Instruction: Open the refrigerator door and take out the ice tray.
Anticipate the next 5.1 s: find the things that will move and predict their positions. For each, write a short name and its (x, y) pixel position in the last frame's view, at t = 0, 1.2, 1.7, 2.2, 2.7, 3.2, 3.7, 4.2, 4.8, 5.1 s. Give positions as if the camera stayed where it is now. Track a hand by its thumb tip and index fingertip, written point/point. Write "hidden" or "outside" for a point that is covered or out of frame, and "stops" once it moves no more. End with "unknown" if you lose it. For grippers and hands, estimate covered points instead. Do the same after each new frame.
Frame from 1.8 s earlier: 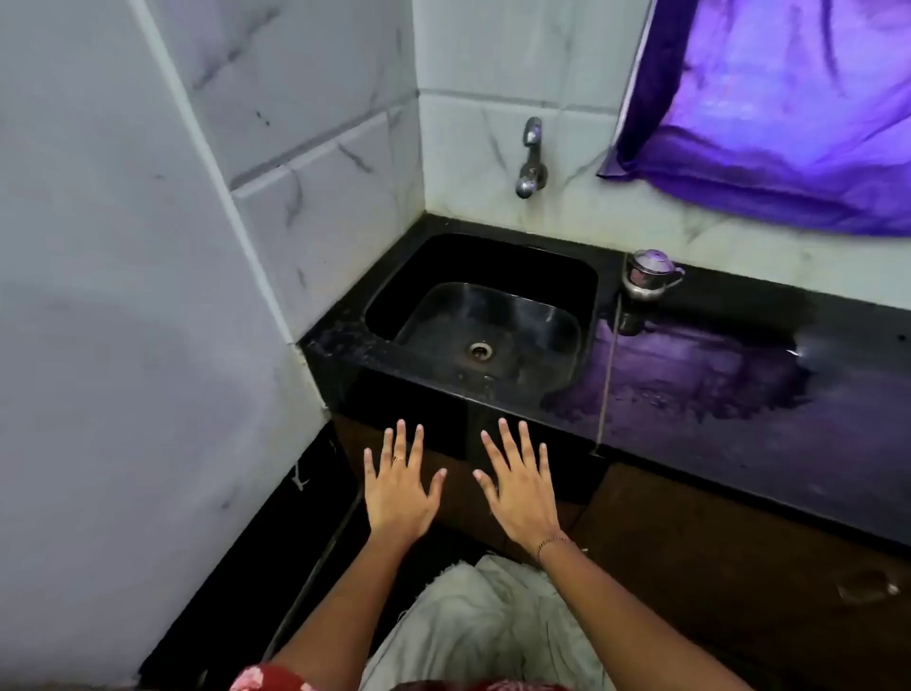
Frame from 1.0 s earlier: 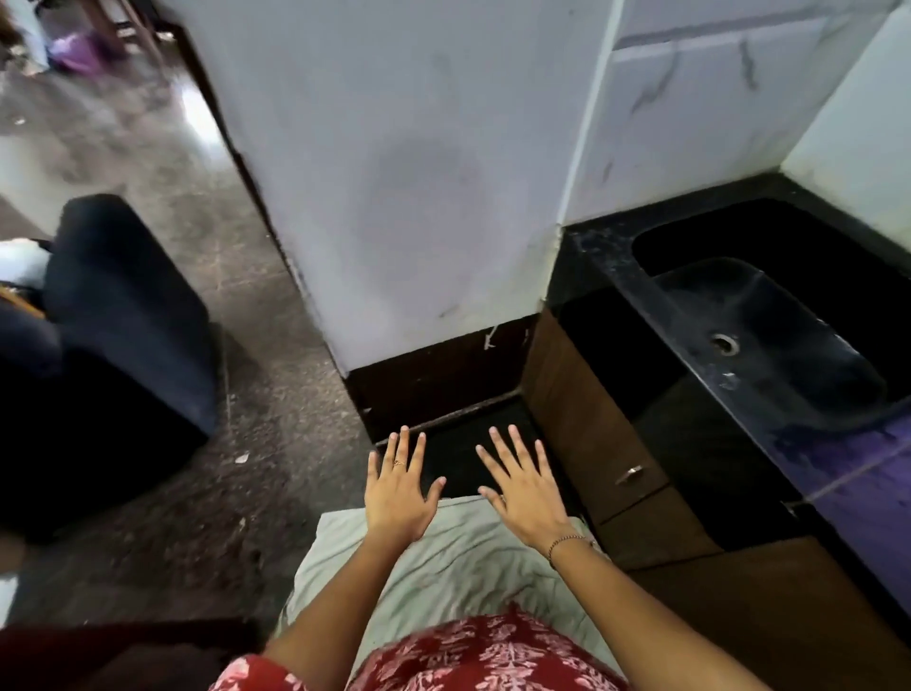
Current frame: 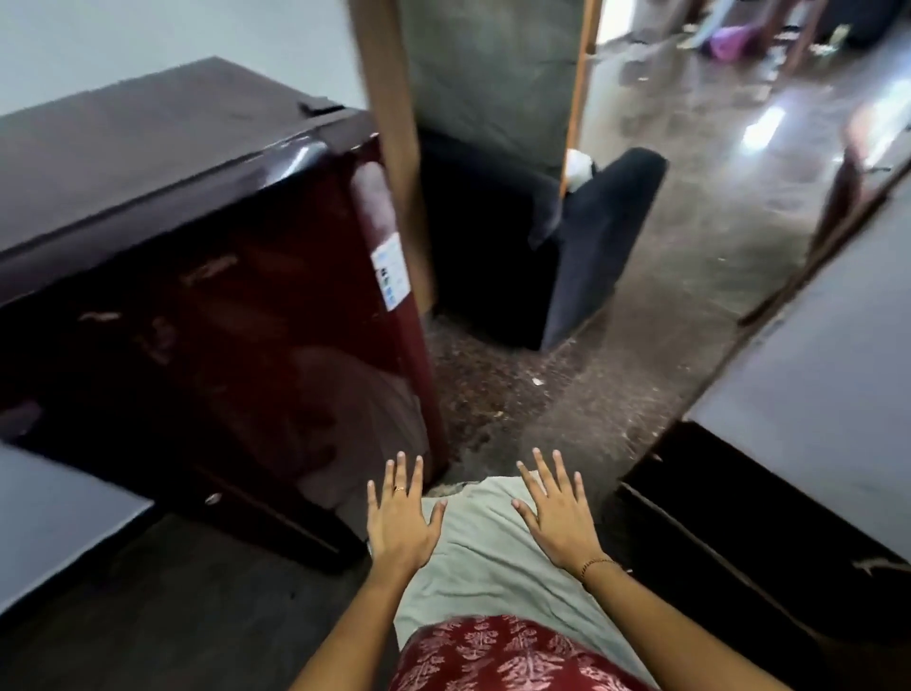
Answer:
maroon refrigerator door: (256, 356) (256, 356) (257, 339) (271, 339) (286, 334) (320, 359) (340, 388) (409, 406) (514, 379) (513, 372)
left hand: (445, 496)/(414, 451) (72, 442)/(19, 442) (30, 390)/(94, 409) (57, 389)/(101, 419) (51, 392)/(91, 425) (96, 503)/(153, 524) (14, 590)/outside (275, 546)/(310, 524) (675, 400)/(628, 314) (709, 361)/(684, 288)
right hand: (518, 498)/(524, 457) (137, 454)/(148, 419) (99, 465)/(99, 448) (98, 475)/(134, 466) (103, 473)/(124, 481) (160, 566)/(205, 560) (191, 533)/(182, 450) (304, 502)/(348, 501) (663, 337)/(622, 296) (723, 293)/(679, 272)

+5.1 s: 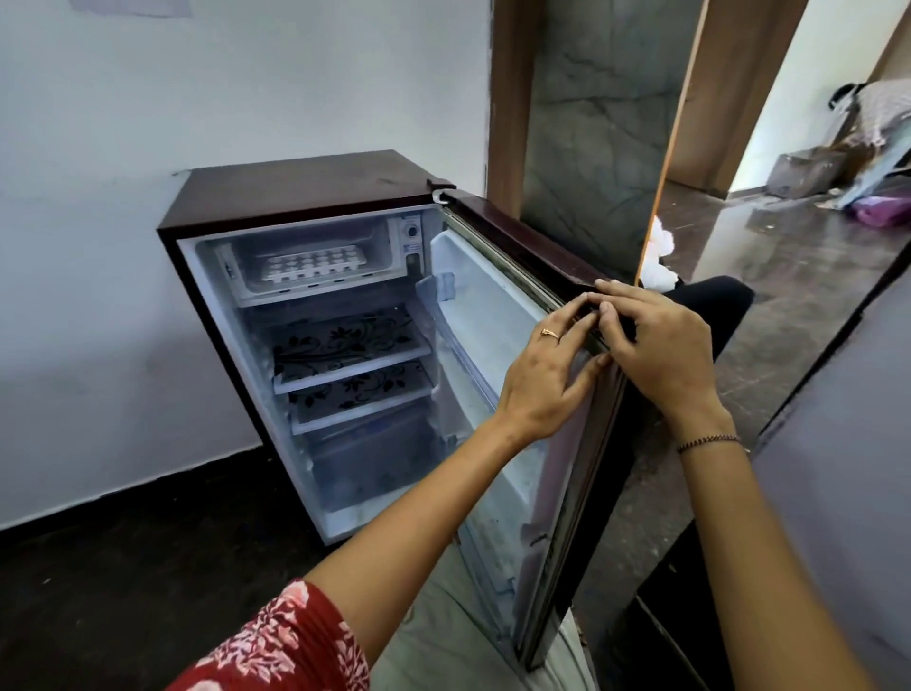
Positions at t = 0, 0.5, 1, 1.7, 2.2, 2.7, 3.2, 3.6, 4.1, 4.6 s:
maroon refrigerator door: (527, 413) (527, 408) (532, 375) stops
white ice tray: (313, 264) (313, 264) (313, 264) (313, 264) (313, 264) (321, 262) (323, 264) (325, 285) (316, 321) (319, 362)
left hand: (602, 352)/(595, 304) (524, 346)/(512, 315) (367, 374)/(350, 355) (299, 355)/(287, 346) (295, 288)/(287, 284) (284, 246)/(277, 254) (274, 262)/(278, 259) (270, 291)/(265, 289) (256, 333)/(248, 324) (250, 366)/(237, 359)
right hand: (607, 301)/(590, 291) (571, 301)/(561, 294) (402, 370)/(404, 364) (328, 357)/(334, 349) (335, 298)/(343, 290) (353, 247)/(358, 259) (369, 255)/(364, 262) (370, 278)/(376, 279) (367, 310)/(373, 306) (378, 351)/(385, 350)

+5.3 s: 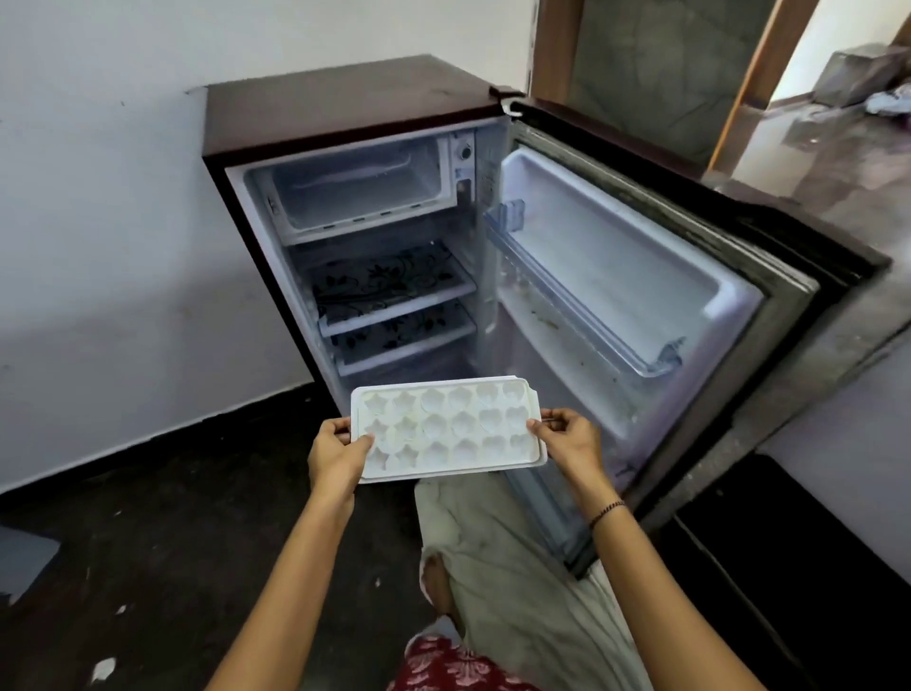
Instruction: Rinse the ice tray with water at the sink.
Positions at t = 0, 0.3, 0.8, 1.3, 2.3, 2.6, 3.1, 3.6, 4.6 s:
white ice tray: (447, 427) (505, 509) (700, 607) outside outside hidden hidden hidden hidden
left hand: (367, 434)/(356, 422) (418, 505)/(406, 489) (590, 552)/(580, 528) (808, 587)/(807, 559) outside unknown
right hand: (527, 423)/(535, 419) (594, 513)/(604, 506) (811, 662)/(830, 668) outside unknown

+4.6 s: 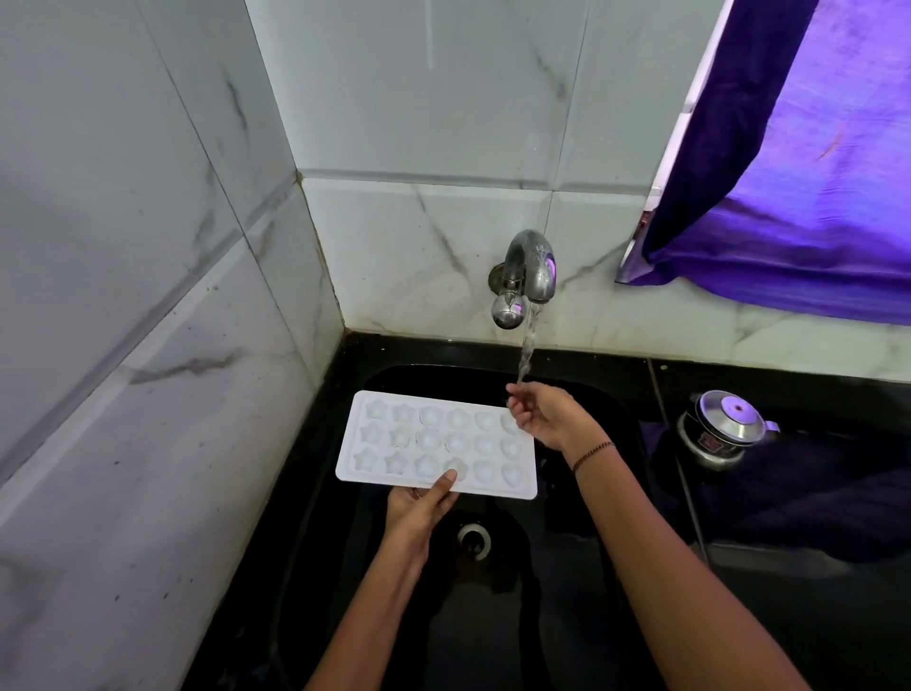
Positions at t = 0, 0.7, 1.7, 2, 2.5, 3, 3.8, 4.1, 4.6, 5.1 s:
white ice tray: (437, 443) (429, 434) (448, 407) (445, 400) (448, 397) (450, 398) (453, 415) (467, 428) (466, 426) (464, 411)
left hand: (456, 474)/(442, 455) (447, 464)/(427, 443) (472, 432)/(450, 413) (467, 425)/(449, 403) (469, 423)/(452, 402) (474, 423)/(459, 405) (476, 456)/(454, 442) (490, 459)/(472, 439) (483, 458)/(466, 437) (483, 441)/(469, 424)
right hand: (516, 393)/(507, 393) (531, 414)/(505, 402) (548, 424)/(523, 392) (546, 417)/(519, 386) (541, 415)/(516, 387) (522, 430)/(523, 419) (525, 446)/(528, 430) (535, 429)/(511, 404) (539, 418)/(510, 401) (544, 414)/(513, 386)

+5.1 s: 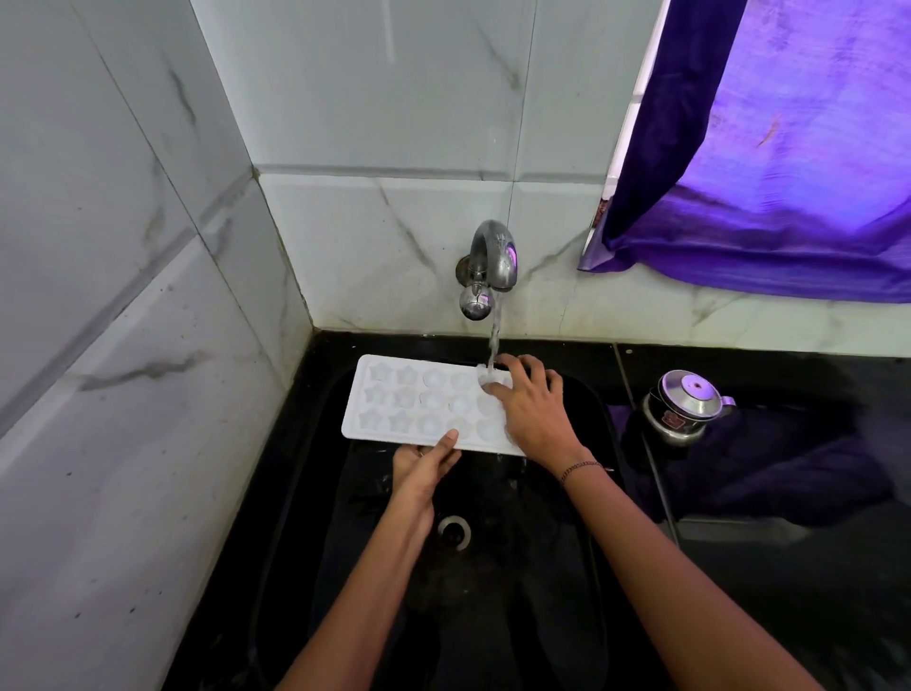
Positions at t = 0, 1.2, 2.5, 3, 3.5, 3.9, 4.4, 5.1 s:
white ice tray: (437, 405) (432, 348) (443, 369) (446, 403) (458, 408) (468, 397) (465, 373) (467, 356)
left hand: (456, 433)/(442, 416) (453, 374)/(435, 356) (464, 398)/(444, 381) (468, 438)/(452, 430) (464, 432)/(455, 420) (470, 421)/(467, 410) (478, 403)/(470, 389) (476, 384)/(469, 370)
right hand: (516, 403)/(485, 377) (486, 378)/(495, 366) (487, 411)/(493, 388) (482, 405)/(489, 387) (483, 394)/(489, 386) (486, 397)/(491, 377) (478, 396)/(486, 374) (476, 398)/(487, 363)

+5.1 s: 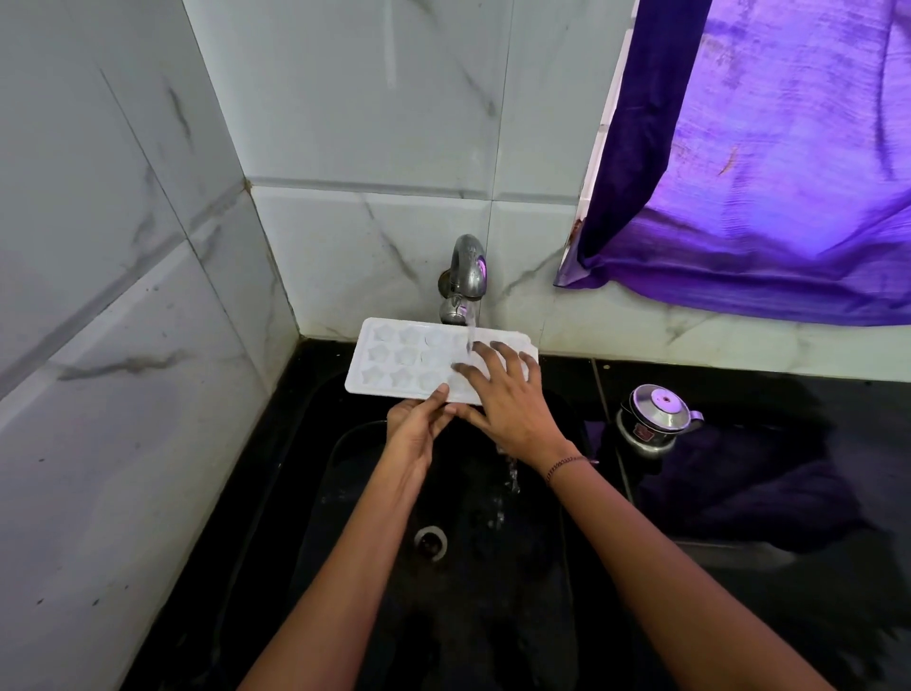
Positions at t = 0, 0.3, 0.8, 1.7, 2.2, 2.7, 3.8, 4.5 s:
white ice tray: (443, 362) (446, 356) (453, 355) (434, 419) (433, 443) (447, 441) (475, 417) (495, 409)
left hand: (449, 389)/(444, 377) (454, 382)/(452, 372) (458, 383)/(459, 373) (437, 442)/(424, 435) (402, 429)/(412, 435) (430, 462)/(422, 429) (449, 432)/(449, 402) (463, 416)/(468, 391)
right hand: (449, 402)/(463, 370) (458, 398)/(466, 377) (455, 399)/(469, 381) (456, 455)/(469, 444) (480, 433)/(471, 403) (473, 414)/(465, 407) (466, 412)/(474, 397) (463, 405)/(470, 389)

